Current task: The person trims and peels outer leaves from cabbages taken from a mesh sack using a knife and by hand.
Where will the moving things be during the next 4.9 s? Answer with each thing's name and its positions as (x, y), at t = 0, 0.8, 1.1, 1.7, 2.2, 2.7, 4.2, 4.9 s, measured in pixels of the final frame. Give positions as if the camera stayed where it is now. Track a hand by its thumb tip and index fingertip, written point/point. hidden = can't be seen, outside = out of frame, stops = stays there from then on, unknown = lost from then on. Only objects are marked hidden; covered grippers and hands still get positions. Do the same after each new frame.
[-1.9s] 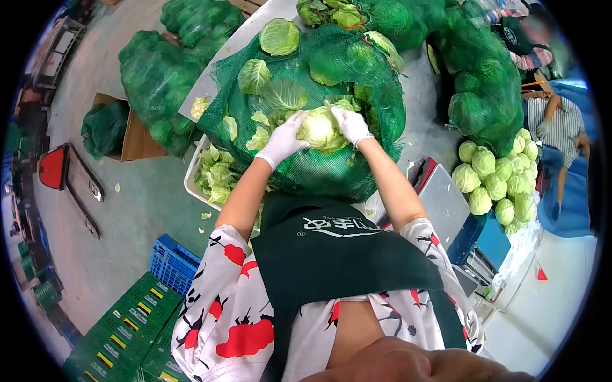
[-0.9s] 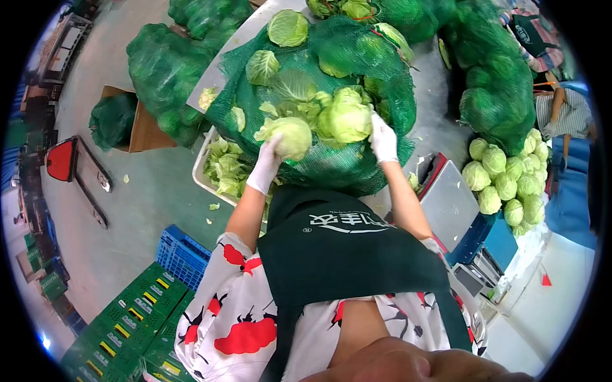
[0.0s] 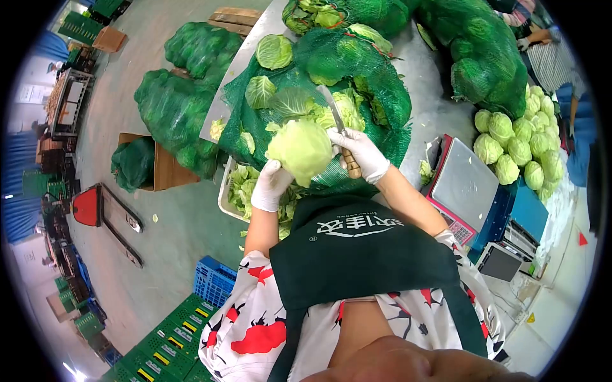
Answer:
pale green cabbage: (301, 150) (289, 148) (321, 144) (494, 156) (541, 211) (546, 214) hidden hidden
green cabbage: hidden hidden hidden hidden hidden hidden (325, 68) (318, 106)
wooden-handled knife: (339, 127) (338, 125) (345, 132) (485, 192) hidden hidden (442, 115) (387, 117)
left hand: (282, 162)/(295, 130) (282, 158)/(278, 132) (326, 163)/(305, 117) (332, 108)/(331, 97) (360, 99)/(356, 88) (389, 102)/(387, 86) (326, 77)/(306, 72) (313, 104)/(296, 97)
right hand: (330, 134)/(327, 140) (327, 149)/(327, 136) (345, 133)/(333, 140) (501, 167)/(496, 166) (547, 213)/(537, 217) (552, 216)/(542, 219) (438, 121)/(428, 118) (380, 120)/(373, 117)

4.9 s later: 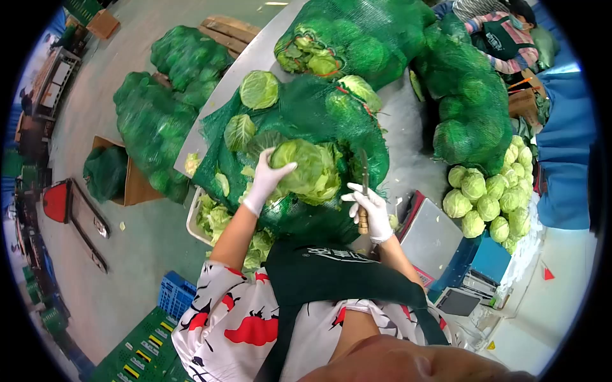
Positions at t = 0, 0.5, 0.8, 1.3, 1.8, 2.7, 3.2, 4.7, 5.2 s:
green cabbage: (296, 164) (273, 191) (275, 183) (279, 179) (273, 184) (264, 198) (255, 201) (258, 201) (262, 187)
wooden-handled knife: (364, 189) (300, 187) (300, 191) (295, 180) (303, 167) (279, 173) hidden hidden hidden
left hand: (292, 164)/(276, 149) (274, 205)/(246, 184) (285, 200)/(256, 166) (291, 192)/(259, 162) (280, 202)/(237, 170) (264, 204)/(251, 187) (261, 207)/(234, 204) (273, 212)/(234, 191) (273, 201)/(240, 178)
right hand: (357, 193)/(350, 186) (296, 198)/(296, 186) (303, 201)/(307, 187) (301, 193)/(304, 187) (296, 181)/(302, 176) (281, 182)/(280, 171) (289, 187)/(288, 180) (284, 182)/(292, 158) (275, 185)/(278, 168)

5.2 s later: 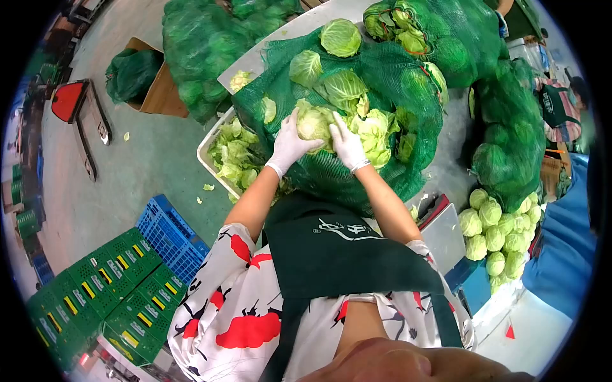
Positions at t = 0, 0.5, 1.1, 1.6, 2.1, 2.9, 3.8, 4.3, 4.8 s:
green cabbage: (315, 126) (318, 126) (310, 127) (308, 134) (296, 150) (310, 138) (314, 141) (315, 143) (288, 133)
left hand: (320, 144)/(294, 109) (324, 148)/(297, 111) (315, 149)/(290, 117) (313, 155)/(290, 119) (296, 143)/(293, 141) (321, 155)/(294, 121) (321, 160)/(301, 123) (320, 164)/(303, 127) (270, 131)/(287, 124)
right hand: (330, 128)/(336, 114) (323, 122)/(327, 106) (312, 132)/(343, 108) (329, 135)/(338, 114) (329, 145)/(329, 125) (316, 142)/(326, 127) (323, 143)/(332, 125) (341, 124)/(342, 119) (317, 141)/(346, 109)

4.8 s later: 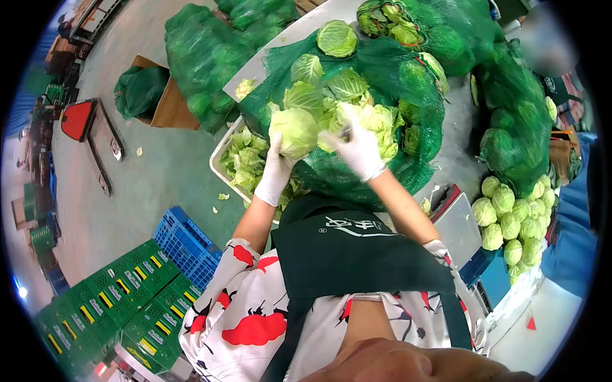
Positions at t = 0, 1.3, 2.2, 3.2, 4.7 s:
green cabbage: (293, 133) (301, 141) (372, 172) (501, 275) hidden
green cabbage: (337, 39) (337, 39) (337, 39) (337, 39) (315, 38)
wooden-handled knife: hidden (372, 115) hidden hidden (540, 223)
left hand: (275, 132)/(292, 125) (265, 133)/(316, 123) (373, 141)/(378, 142) (365, 127)/(357, 101) (319, 24)/(311, 27)
right hand: (320, 137)/(346, 105) (354, 126)/(366, 110) (371, 203)/(396, 166) (509, 272)/(499, 277) (537, 219)/(534, 218)

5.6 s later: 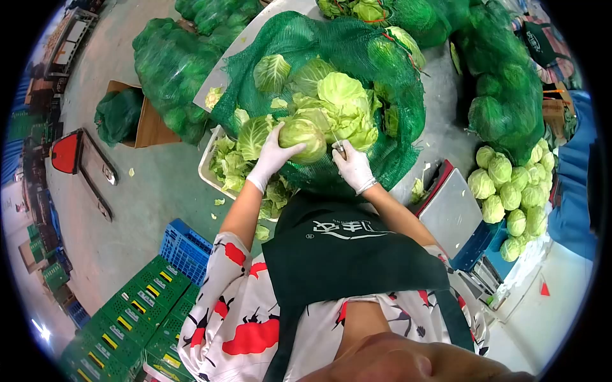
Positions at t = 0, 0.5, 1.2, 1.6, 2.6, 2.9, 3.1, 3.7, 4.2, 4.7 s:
green cabbage: (304, 138) (313, 137) (296, 144) (284, 152) (294, 148) (290, 143) (284, 143) (276, 150) (287, 137) (285, 138)
wooden-handled knife: (336, 139) (334, 150) (334, 142) (346, 132) (325, 130) hidden hidden hidden hidden hidden
left hand: (304, 146)/(281, 125) (322, 144)/(295, 132) (294, 152)/(271, 139) (276, 157)/(276, 149) (294, 159)/(272, 144) (286, 149)/(272, 133) (277, 150)/(265, 139) (263, 156)/(254, 153) (297, 158)/(266, 124) (293, 158)/(264, 124)
right hand: (334, 153)/(337, 149) (333, 160)/(341, 159) (334, 154)/(339, 147) (340, 142)/(343, 132) (324, 137)/(328, 129) (306, 134)/(306, 121) (307, 136)/(308, 123) (304, 143)/(301, 132) (322, 123)/(329, 104) (295, 133)/(294, 117)

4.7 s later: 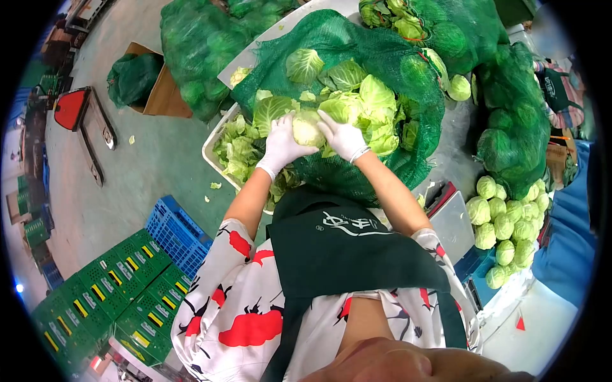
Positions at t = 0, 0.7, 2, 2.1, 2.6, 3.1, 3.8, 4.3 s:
green cabbage: (308, 130) (289, 135) (305, 127) (305, 127) (310, 128) (294, 130) (288, 154) (312, 139)
wooden-handled knife: hidden (330, 135) (309, 120) (305, 121) (314, 114) (322, 108) (357, 100) (354, 104)
left hand: (313, 150)/(291, 111) (292, 152)/(264, 133) (319, 146)/(276, 116) (319, 145)/(277, 116) (319, 151)/(284, 116) (306, 149)/(273, 125) (287, 157)/(273, 139) (318, 166)/(291, 111)
right hand: (321, 126)/(321, 111) (320, 140)/(329, 138) (313, 125)/(312, 105) (309, 125)/(307, 107) (317, 104)/(319, 93) (310, 121)/(328, 110) (341, 114)/(350, 120) (335, 125)/(341, 109)

